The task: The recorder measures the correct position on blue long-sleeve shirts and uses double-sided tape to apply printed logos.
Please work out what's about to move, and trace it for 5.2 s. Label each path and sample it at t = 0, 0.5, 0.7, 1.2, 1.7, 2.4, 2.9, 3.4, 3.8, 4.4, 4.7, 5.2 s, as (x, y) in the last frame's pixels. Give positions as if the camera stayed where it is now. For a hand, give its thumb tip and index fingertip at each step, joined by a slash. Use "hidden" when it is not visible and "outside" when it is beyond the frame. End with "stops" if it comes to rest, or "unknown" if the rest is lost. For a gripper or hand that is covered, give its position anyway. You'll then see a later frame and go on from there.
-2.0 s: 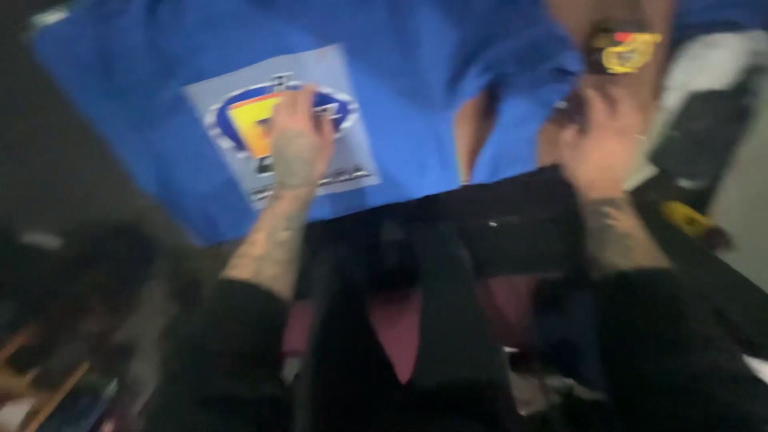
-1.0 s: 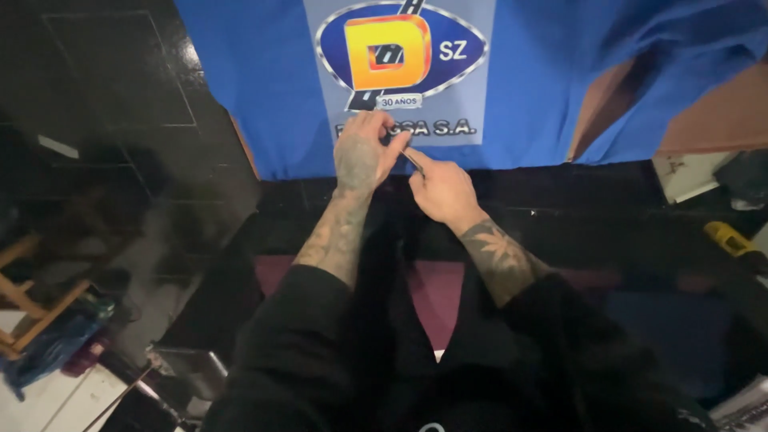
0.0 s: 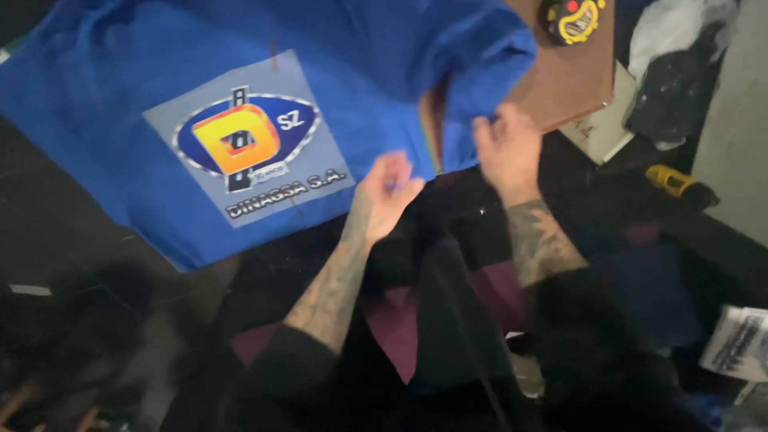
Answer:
small dark-handled scissors: hidden hidden hidden (655, 106) (477, 299) (250, 424) (235, 430) (255, 421) (281, 407) (287, 429) outside outside
thin red tape roll: hidden (394, 123) (421, 114) (567, 67) (394, 284) outside (162, 424) (180, 420) (209, 430) (201, 426) outside outside
blue long-sleeve shirt: (246, 108) (259, 85) (263, 92) (62, 412) stops
left hand: (417, 183)/(397, 157) (388, 128)/(412, 121) (411, 121)/(437, 113) (509, 115)/(495, 98) (374, 266)/(351, 230) outside/(106, 427) (126, 417)/(139, 371) (151, 411)/(149, 372) outside/(165, 431) (171, 422)/(142, 423) outside outside
right hand: (469, 125)/(485, 129) (461, 148)/(456, 132) (472, 142)/(472, 132) (602, 98)/(596, 102) (433, 301)/(407, 300) outside outside outside (256, 420)/(232, 423) outside/(229, 422) outside outside

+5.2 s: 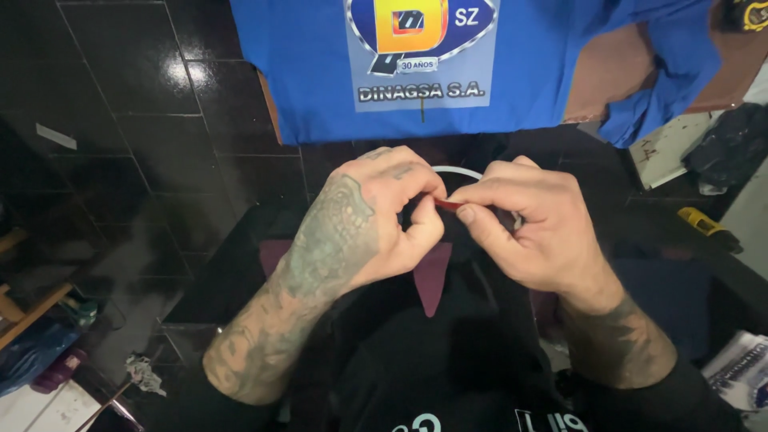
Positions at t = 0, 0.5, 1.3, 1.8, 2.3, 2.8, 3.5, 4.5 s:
small dark-handled scissors: (516, 220) (529, 238) (562, 421) outside outside (528, 406) (529, 365) (635, 387)
thin red tape roll: (456, 188) (462, 214) (471, 369) outside outside outside outside outside
left hand: (423, 206)/(432, 202) (434, 215)/(441, 210) (440, 246)/(441, 258) (443, 365)/(478, 336) (453, 398)/(437, 376) (419, 419)/(436, 372) (450, 399)/(462, 398) (471, 345)/(463, 336)
right hand: (464, 217)/(452, 207) (471, 221)/(458, 214) (481, 253)/(469, 267) (496, 315)/(482, 334) (457, 319)/(455, 339) (463, 309)/(453, 322) (469, 274)/(459, 292) (575, 302)/(545, 279)

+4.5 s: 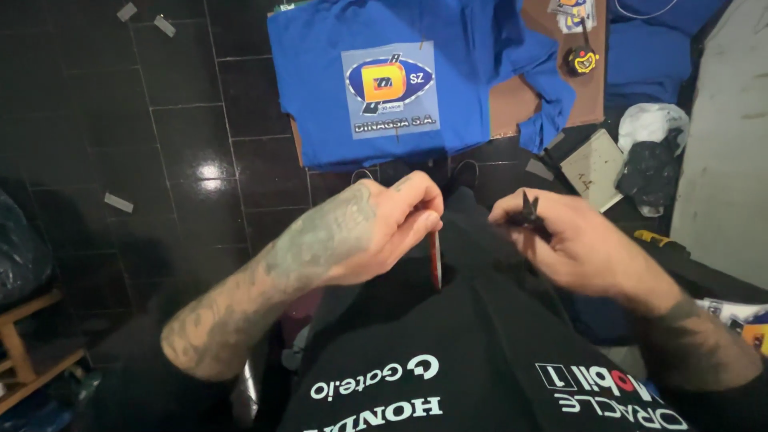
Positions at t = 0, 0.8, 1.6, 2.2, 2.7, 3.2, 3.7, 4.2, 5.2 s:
small dark-handled scissors: (529, 216) (495, 246) (434, 206) (499, 106) (521, 103) stops
thin red tape roll: (437, 257) (438, 265) (431, 256) (484, 111) (489, 92) stops
short amber tape strip: hidden hidden hidden (363, 91) (356, 54) (357, 26) (356, 20) (352, 28) (349, 35)
left hand: (433, 222)/(428, 219) (442, 220)/(440, 222) (395, 196)/(403, 202) (363, 96)/(362, 95) (359, 58)/(354, 55) (353, 24)/(351, 22) (348, 21)/(346, 19) (346, 27)/(335, 20) (324, 19)/(322, 24)
right hand: (518, 238)/(493, 223) (555, 267)/(510, 244) (437, 248)/(427, 236) (489, 106)/(513, 91) (361, 56)/(359, 59) (363, 31)/(362, 37) (369, 25)/(369, 31) (363, 32)/(366, 34) (359, 41)/(370, 48)

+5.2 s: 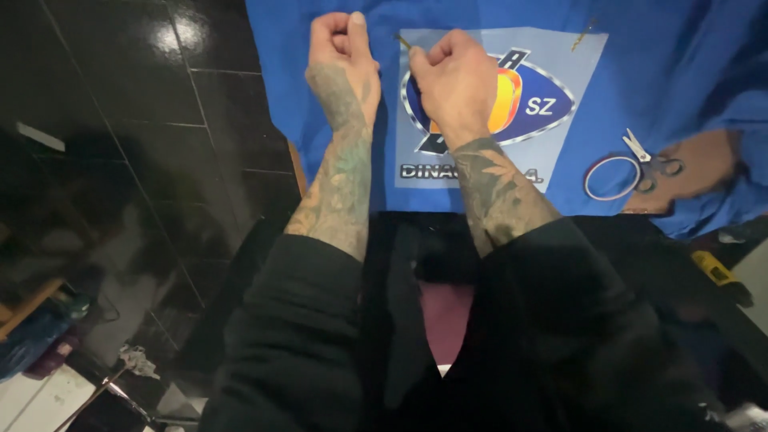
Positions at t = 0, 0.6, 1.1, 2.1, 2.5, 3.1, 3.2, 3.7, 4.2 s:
small dark-handled scissors: (647, 161) (647, 161) (647, 161) (647, 161) (647, 161) (647, 161) (646, 164) (585, 308) outside
thin red tape roll: (612, 178) (612, 178) (622, 203) (626, 260) (554, 340) (493, 430) (492, 426) outside hidden
short amber tape strip: (404, 42) (421, 73) stops
left hand: (361, 24)/(357, 27) (419, 79)/(407, 43) (406, 86)/(394, 54) (613, 258)/(626, 244) (566, 323)/(556, 318) (478, 426)/(474, 420) (475, 420)/(472, 415) outside outside
right hand: (421, 55)/(439, 72) (543, 232)/(542, 241) (609, 218)/(618, 201) (616, 284)/(617, 285) (540, 338)/(544, 333) (631, 236)/(635, 216) (652, 198)/(669, 166) (570, 345)/(561, 327) outside

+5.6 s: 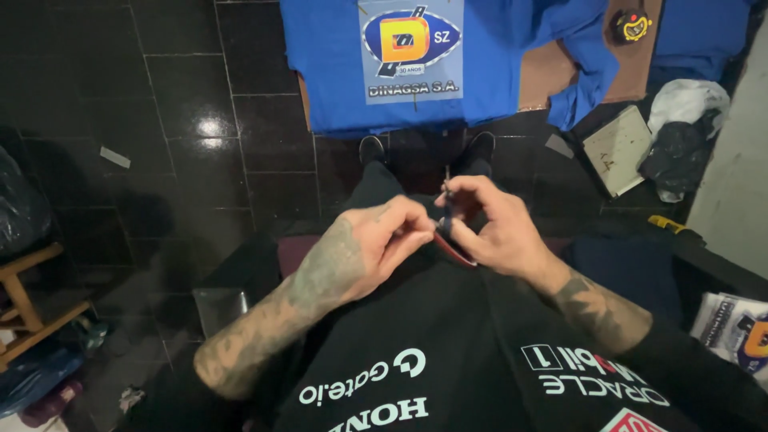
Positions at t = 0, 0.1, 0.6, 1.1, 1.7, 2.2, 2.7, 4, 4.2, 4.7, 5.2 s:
small dark-handled scissors: (446, 204) (449, 190) (525, 196) (489, 221) (523, 199) (569, 155) (601, 92) outside stops
thin red tape roll: (454, 250) (456, 240) (448, 239) (451, 241) (461, 234) (532, 187) (534, 136) (376, 43) stops
left hand: (427, 237)/(423, 232) (434, 221)/(428, 214) (442, 210)/(435, 206) (449, 207)/(442, 207) (445, 229)/(447, 196) (497, 175)/(516, 157) (511, 133)/(519, 100) outside outside outside outside
right hand: (444, 221)/(444, 184) (441, 219)/(447, 180) (535, 242)/(517, 193) (540, 238)/(491, 204) (548, 236)/(523, 212) (610, 187)/(572, 169) (630, 110)/(594, 98) outside/(364, 3) outside outside outside

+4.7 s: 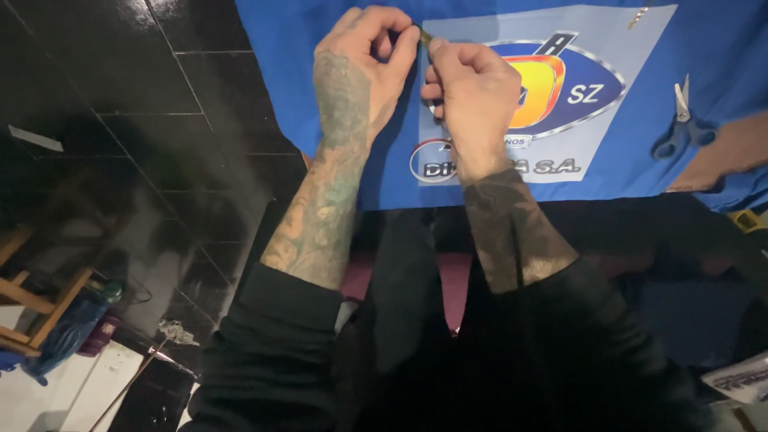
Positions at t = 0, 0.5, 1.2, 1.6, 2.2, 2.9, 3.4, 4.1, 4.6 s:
short amber tape strip: (426, 41) (435, 41) (427, 54) (428, 37) (405, 0) (420, 1) outside outside outside
left hand: (412, 35)/(411, 31) (418, 44)/(417, 38) (421, 62)/(422, 56) (419, 44)/(416, 38) (400, 14)/(407, 26) (411, 13)/(429, 51) (414, 20)/(432, 58) (415, 87)/(396, 59) (392, 29)/(391, 7)
right hand: (439, 46)/(435, 58) (447, 47)/(445, 55) (435, 57)/(433, 62) (436, 43)/(440, 40) outside outside outside (423, 9)/(440, 13) (413, 51)/(401, 31)

